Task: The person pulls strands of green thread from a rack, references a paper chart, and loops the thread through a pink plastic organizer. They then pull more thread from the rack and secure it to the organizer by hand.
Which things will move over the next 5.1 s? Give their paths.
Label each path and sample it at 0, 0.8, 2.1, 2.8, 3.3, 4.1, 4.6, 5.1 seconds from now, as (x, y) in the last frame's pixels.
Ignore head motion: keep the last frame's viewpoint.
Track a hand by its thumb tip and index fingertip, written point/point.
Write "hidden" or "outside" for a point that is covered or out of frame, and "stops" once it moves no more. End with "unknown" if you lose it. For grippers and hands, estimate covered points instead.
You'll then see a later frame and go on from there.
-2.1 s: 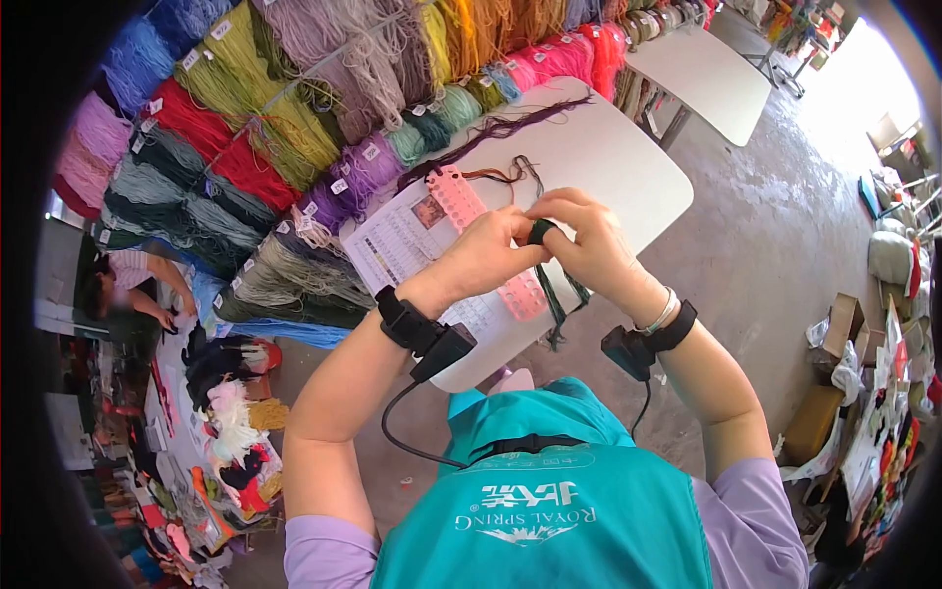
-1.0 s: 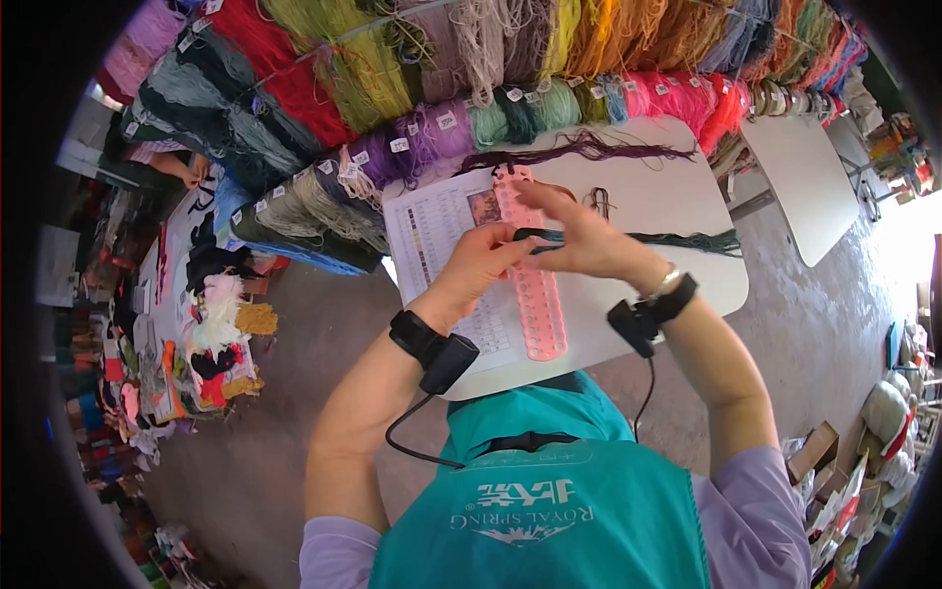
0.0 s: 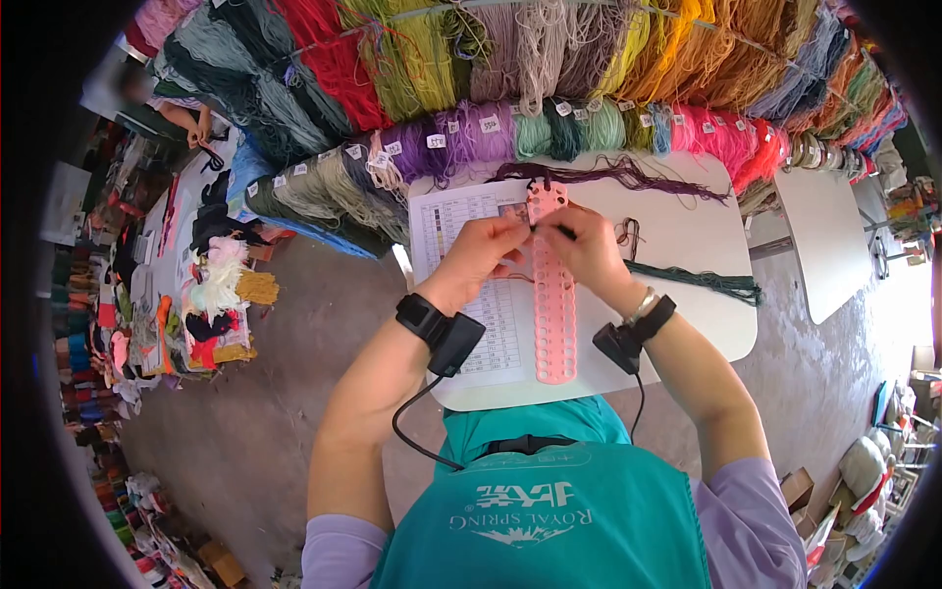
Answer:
dark green thread bundle: (655, 272) (667, 271) (657, 254) (651, 255) (659, 257) (436, 197) (446, 222) (454, 219)
brown thread strand: (629, 233) (629, 233) (629, 233) (629, 233) (629, 233) (629, 233) (629, 233) (611, 202)
left hand: (525, 231)/(530, 234) (538, 215)/(544, 212) (500, 210)/(508, 215) (496, 203)/(500, 213) (521, 229)/(534, 211) (361, 193)/(365, 196) (459, 235)/(457, 218) (464, 232)/(458, 226)
right hand: (549, 231)/(546, 221) (554, 213)/(556, 208) (542, 228)/(543, 186) (533, 233)/(531, 194) (524, 227)/(534, 197) (520, 211)/(536, 195) (550, 219)/(542, 199) (678, 217)/(684, 206)

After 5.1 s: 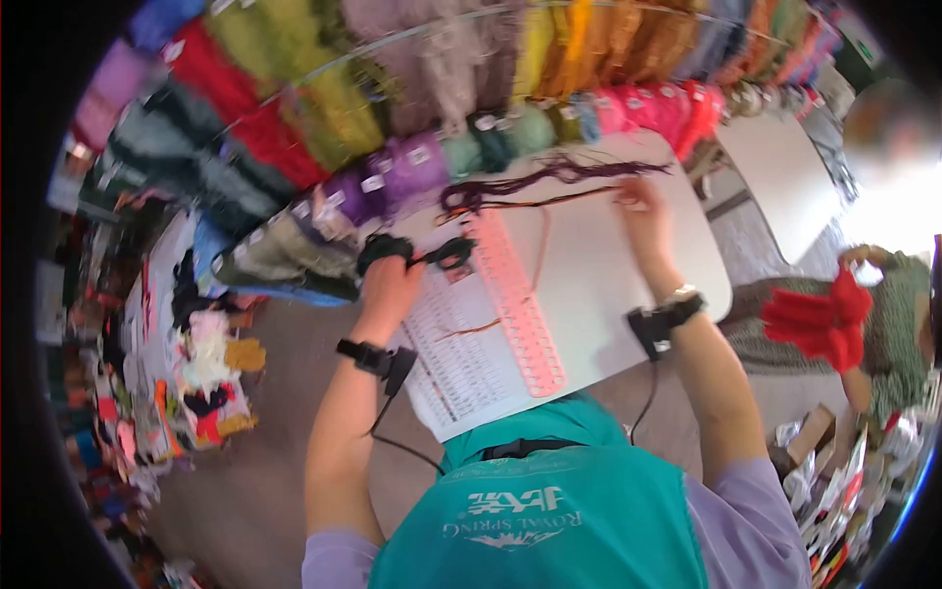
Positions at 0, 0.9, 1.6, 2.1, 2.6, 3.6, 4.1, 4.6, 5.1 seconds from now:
right hand: (619, 198)/(623, 186) (628, 172)/(660, 143) (683, 121)/(696, 113) (676, 122)/(691, 115) (676, 127)/(685, 122) (684, 132)/(691, 128) (673, 130)/(669, 123) (500, 239)/(494, 230) (478, 245)/(472, 234)

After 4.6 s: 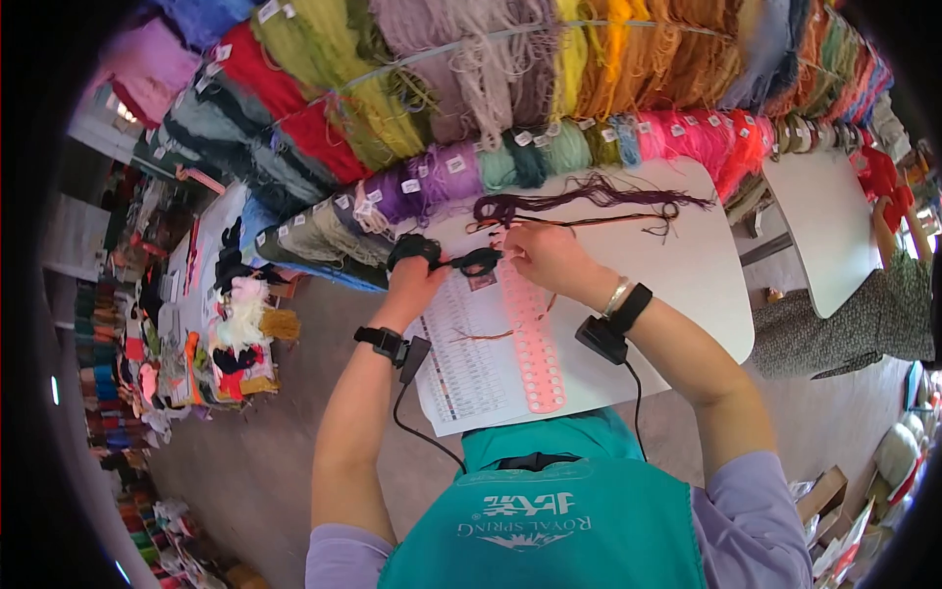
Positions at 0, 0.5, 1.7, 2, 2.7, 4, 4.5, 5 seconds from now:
dark green thread bundle: (436, 258) (435, 254) (437, 261) (400, 269) (420, 260) (476, 217) (513, 213) (513, 213)
pink plastic thread organizer: (527, 321) (534, 321) (537, 326) (534, 326) (539, 325) (568, 281) (639, 241) (669, 252)
printed paper chart: (471, 343) (471, 343) (471, 343) (471, 343) (471, 343) (471, 343) (499, 332) (499, 329)
left hand: (446, 269)/(441, 260) (446, 269)/(441, 265) (425, 271)/(423, 263) (385, 274)/(381, 268) (480, 254)/(475, 246) (444, 235)/(445, 242) (445, 289)/(449, 266) (449, 292)/(444, 274)
right hand: (521, 254)/(516, 246) (502, 257)/(498, 246) (503, 269)/(501, 250) (492, 272)/(491, 249) (510, 286)/(526, 235) (526, 234)/(547, 195) (610, 153)/(627, 144) (655, 170)/(674, 155)

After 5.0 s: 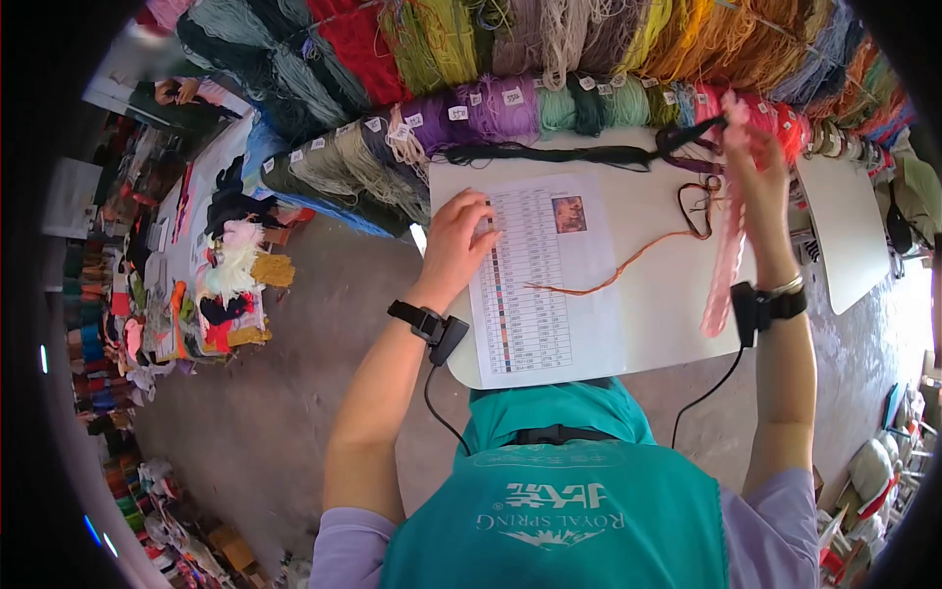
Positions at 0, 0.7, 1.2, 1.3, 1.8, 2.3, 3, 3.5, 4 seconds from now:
dark green thread bundle: (574, 155) (574, 155) (574, 155) (574, 155) (574, 155) (795, 242) (746, 201) (697, 204) (697, 204)
pink plastic thread organizer: (729, 221) (680, 260) (679, 262) (678, 263) (717, 248) (897, 395) (807, 238) (650, 274) (648, 275)
left hand: (494, 233)/(490, 212) (496, 255)/(497, 227) (498, 258)/(502, 230) (499, 259)/(503, 229) (499, 260)/(498, 224) (498, 258)/(486, 220) (497, 262)/(494, 227) (500, 262)/(501, 230) (500, 261)/(504, 230)
right hand: (732, 139)/(744, 129) (686, 205)/(694, 188) (689, 206)/(693, 191) (689, 206)/(693, 191) (732, 189)/(734, 155) unknown

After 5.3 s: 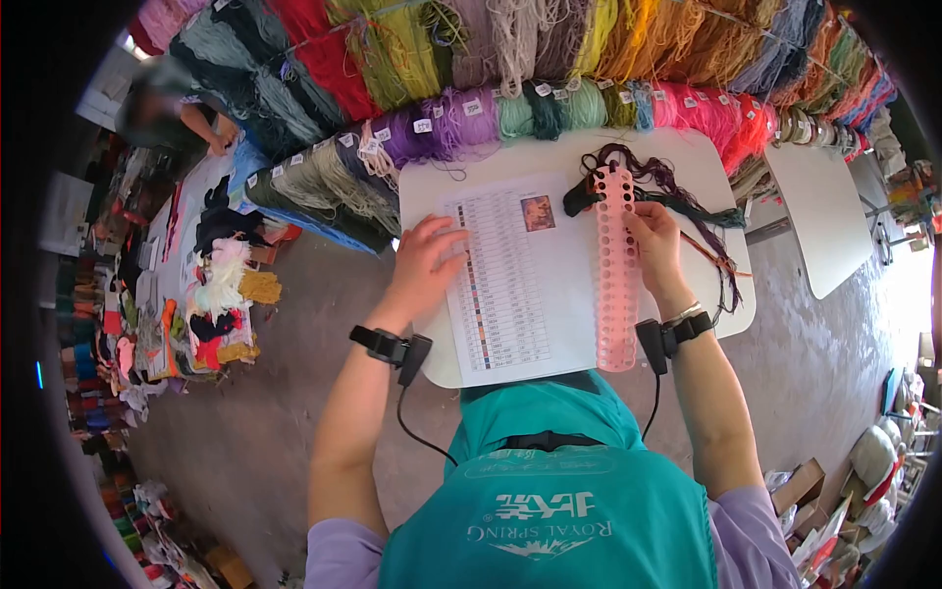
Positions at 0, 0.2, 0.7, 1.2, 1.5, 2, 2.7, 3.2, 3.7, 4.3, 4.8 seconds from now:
dark green thread bundle: (670, 202) (670, 202) (600, 217) (613, 213) (610, 206) (614, 154) (519, 133) (266, 254) (295, 276) (325, 298) (366, 213)
pink plastic thread organizer: (615, 268) (631, 265) (660, 270) (669, 273) (677, 262) (709, 258) (774, 217) (771, 184) (638, 265) stops
left hand: (457, 255)/(462, 234) (479, 230)/(480, 222) (627, 197)/(623, 198) (644, 197)/(646, 196) (637, 183)/(637, 183) (576, 125)/(578, 118) (270, 161)/(268, 172) (129, 320)/(128, 314) (177, 315)/(180, 312) (227, 376)/(235, 364) (224, 318)/(232, 331)
right hand: (627, 213)/(629, 211) (641, 208)/(641, 202) (675, 219)/(671, 211) (682, 218)/(674, 209) (695, 208)/(689, 198) (730, 206)/(727, 199) (795, 170)/(789, 162) (797, 144)/(792, 138) (656, 203)/(660, 199) (246, 362)/(257, 362) (389, 111)/(373, 137)

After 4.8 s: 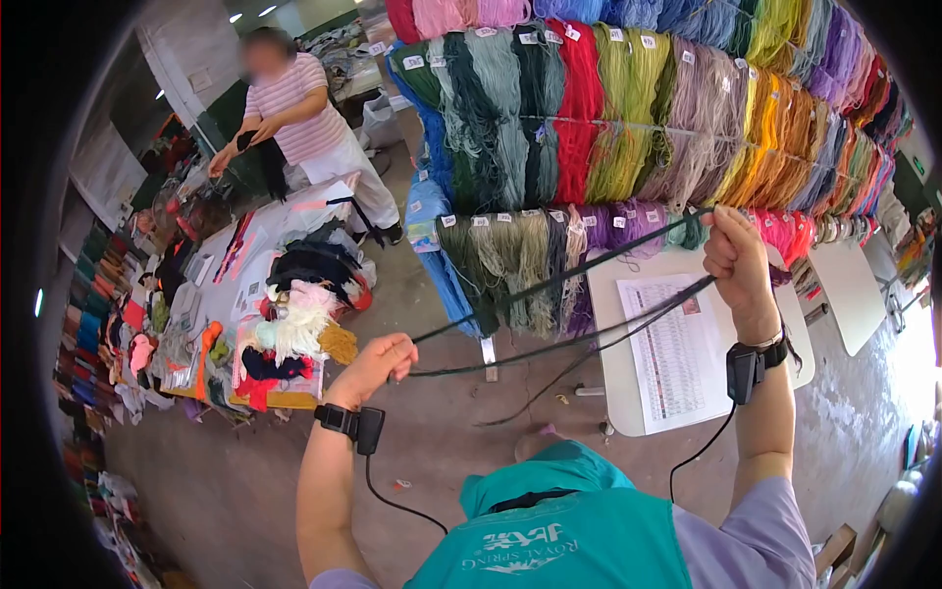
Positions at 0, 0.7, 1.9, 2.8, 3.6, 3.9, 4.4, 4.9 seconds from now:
dark green thread bundle: (559, 283) (543, 208) (432, 191) (430, 181) (472, 181) (492, 175) (507, 174) (523, 175)
left hand: (410, 343)/(412, 360) (402, 214)/(407, 227) (307, 224)/(315, 231) (311, 204)/(318, 207) (452, 154)/(459, 163) (474, 157)/(481, 166) (495, 148)/(501, 160) (495, 159)/(501, 169)
right hand: (723, 209)/(711, 219) (706, 154)/(703, 155) (662, 132)/(663, 128) (642, 147)/(644, 146) (477, 189)/(479, 184) (503, 184)/(504, 185) (520, 192)/(524, 189) (559, 170)/(560, 169)

